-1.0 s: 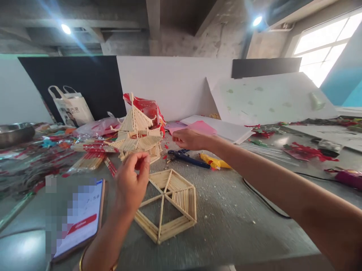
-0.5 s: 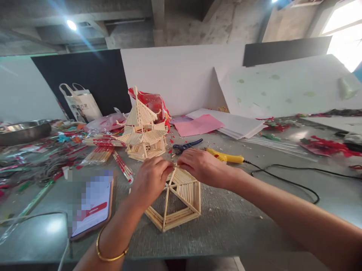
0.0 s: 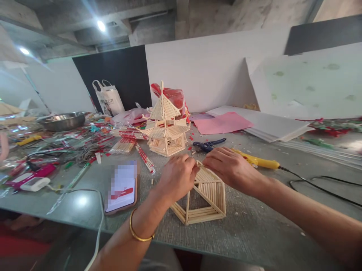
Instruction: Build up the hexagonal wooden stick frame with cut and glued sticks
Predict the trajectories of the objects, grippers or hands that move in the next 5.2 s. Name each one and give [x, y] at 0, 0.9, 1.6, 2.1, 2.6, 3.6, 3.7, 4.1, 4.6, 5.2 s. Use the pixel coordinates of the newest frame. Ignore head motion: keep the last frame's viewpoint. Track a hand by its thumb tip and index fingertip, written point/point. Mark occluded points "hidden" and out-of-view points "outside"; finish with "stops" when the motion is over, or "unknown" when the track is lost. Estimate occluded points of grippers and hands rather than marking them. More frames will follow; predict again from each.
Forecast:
thin wooden stick: [199, 163] [200, 202] [205, 202] [206, 202] [205, 203] [206, 204] [206, 204] [207, 204] hidden hidden
left hand: [196, 168]/[195, 171] [205, 193]/[198, 193] [199, 203]/[198, 206] [197, 203]/[199, 209] [196, 203]/[198, 210] [196, 202]/[198, 210] [196, 202]/[198, 210] [202, 201]/[200, 205] [207, 198]/[205, 203] [209, 188]/[207, 195]
right hand: [208, 168]/[206, 169] [216, 193]/[214, 199] [214, 199]/[213, 204] [216, 200]/[216, 205] [217, 201]/[217, 207] [216, 202]/[217, 207] [216, 201]/[218, 206] [216, 202]/[217, 207] [219, 201]/[220, 203] [217, 187]/[217, 191]

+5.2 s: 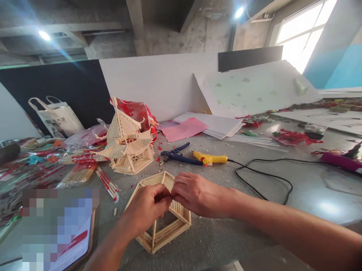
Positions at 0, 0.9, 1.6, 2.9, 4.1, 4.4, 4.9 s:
thin wooden stick: hidden [156, 161] [146, 155] [156, 159] [160, 161] stops
blue-handled cutters: [178, 155] [178, 155] [168, 158] [173, 174] stops
left hand: [170, 199]/[170, 207] [148, 173]/[146, 176] [139, 169]/[140, 171] [149, 170]/[150, 170] [153, 173]/[151, 167] stops
right hand: [175, 197]/[177, 200] [186, 162]/[179, 151] [181, 167]/[183, 166] [188, 187]/[189, 185] [187, 189]/[189, 187] [188, 189]/[192, 191] [189, 189]/[192, 191]

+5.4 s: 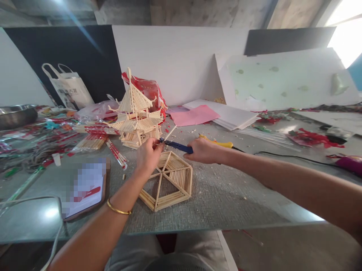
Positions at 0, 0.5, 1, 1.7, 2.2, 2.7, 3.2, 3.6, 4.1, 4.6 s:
thin wooden stick: [166, 137] [152, 137] [139, 138] [153, 149] [175, 189] hidden hidden hidden hidden hidden
blue-handled cutters: [177, 146] [168, 141] [165, 144] [170, 143] [177, 143] stops
left hand: [163, 143]/[160, 144] [155, 146]/[150, 139] [153, 149]/[149, 144] [160, 150]/[159, 150] [176, 189]/[176, 192] [174, 189]/[174, 193] [173, 190]/[176, 194] [173, 190]/[175, 193] [169, 191]/[173, 193] [168, 190]/[172, 190]
right hand: [186, 156]/[190, 155] [174, 151]/[180, 150] [167, 152]/[179, 152] [168, 151]/[178, 142] [185, 155]/[185, 147] [190, 161]/[189, 154] [191, 162]/[189, 155] [192, 163]/[189, 156] [193, 164]/[190, 158] [194, 160]/[193, 156]

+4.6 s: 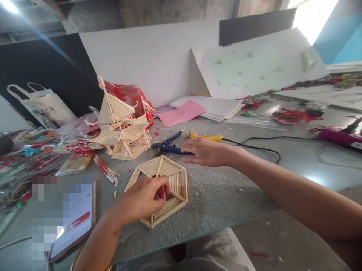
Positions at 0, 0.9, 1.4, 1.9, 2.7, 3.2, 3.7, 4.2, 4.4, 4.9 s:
left hand: [162, 200]/[167, 199] [160, 196]/[165, 200] [157, 198]/[162, 205] [157, 198]/[162, 206] [156, 199]/[159, 206] [157, 196]/[159, 203] [162, 200]/[163, 206] [160, 198]/[162, 205] [160, 199]/[162, 205] [165, 198]/[166, 204]
right hand: [185, 162]/[184, 156] [185, 163]/[184, 158] [184, 164]/[188, 166] [181, 167]/[183, 170] [182, 168]/[184, 172] [186, 164]/[188, 168] [188, 161]/[188, 164] [188, 163]/[189, 165] [188, 163]/[189, 166] [185, 164]/[185, 166]

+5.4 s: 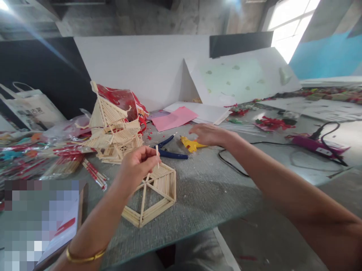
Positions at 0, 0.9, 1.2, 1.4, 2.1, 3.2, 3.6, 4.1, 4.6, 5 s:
thin wooden stick: [158, 156] [146, 151] [147, 151] [147, 151] [148, 152] [129, 148] [135, 150] stops
yellow hot glue gun: [192, 145] [179, 156] [180, 160] [181, 160] [181, 161] [177, 166] [177, 171] stops
left hand: [160, 159]/[158, 159] [148, 155]/[146, 156] [147, 155]/[147, 155] [147, 154]/[147, 155] [148, 155]/[148, 154] [129, 147]/[127, 150] [133, 149]/[131, 151] [134, 149]/[132, 153] stops
right hand: [196, 140]/[190, 139] [178, 160]/[177, 156] [181, 161]/[181, 159] [180, 161]/[183, 160] [180, 163]/[184, 162] [178, 163]/[179, 163] [176, 169]/[179, 167] stops

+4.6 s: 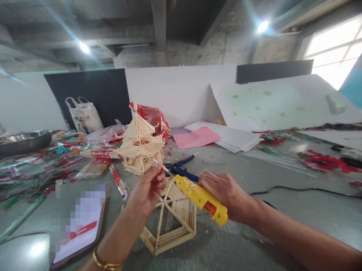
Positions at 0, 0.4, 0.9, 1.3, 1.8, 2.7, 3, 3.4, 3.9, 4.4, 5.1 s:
thin wooden stick: [162, 166] [162, 167] [174, 184] [177, 221] hidden hidden hidden hidden hidden hidden hidden
yellow hot glue gun: [201, 199] [201, 199] [209, 159] [210, 163] [210, 165] [209, 167] stops
left hand: [161, 166]/[158, 168] [162, 165]/[159, 169] [179, 190]/[174, 187] [176, 226]/[177, 223] [173, 226]/[175, 229] [172, 227]/[175, 235] [170, 226]/[174, 231] stops
right hand: [201, 195]/[203, 195] [202, 195]/[204, 196] [214, 167]/[215, 164] [208, 168]/[215, 167] [208, 170]/[215, 169] [208, 172]/[214, 170] [207, 172]/[213, 171] [207, 173]/[213, 171] [207, 173]/[213, 171] [206, 173]/[213, 170] [212, 176]/[213, 172]

